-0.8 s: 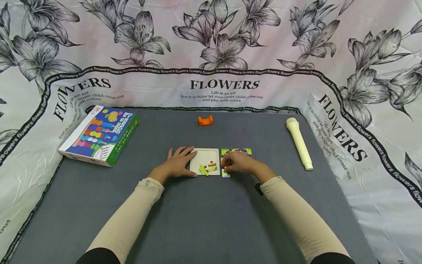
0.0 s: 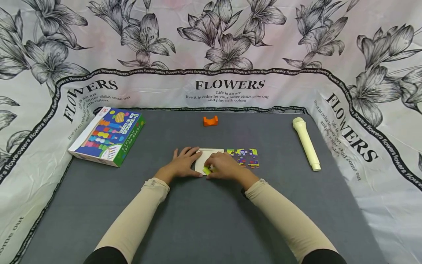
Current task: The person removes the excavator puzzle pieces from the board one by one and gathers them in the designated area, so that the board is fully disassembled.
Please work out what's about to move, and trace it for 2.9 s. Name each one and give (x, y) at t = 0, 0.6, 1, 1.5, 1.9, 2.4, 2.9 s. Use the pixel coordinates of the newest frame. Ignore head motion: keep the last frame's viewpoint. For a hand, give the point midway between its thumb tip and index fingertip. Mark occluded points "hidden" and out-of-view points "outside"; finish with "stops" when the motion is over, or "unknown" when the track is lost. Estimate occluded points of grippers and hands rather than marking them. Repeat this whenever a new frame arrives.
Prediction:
lime green puzzle piece: (207, 171) (212, 169) (241, 168) (243, 173) stops
orange and green puzzle piece: (217, 167) (217, 167) (217, 167) (217, 167) (218, 166) (218, 167) (244, 167)
right hand: (209, 172) (215, 169) (242, 167) (242, 171) (225, 167) (221, 168) (245, 166)

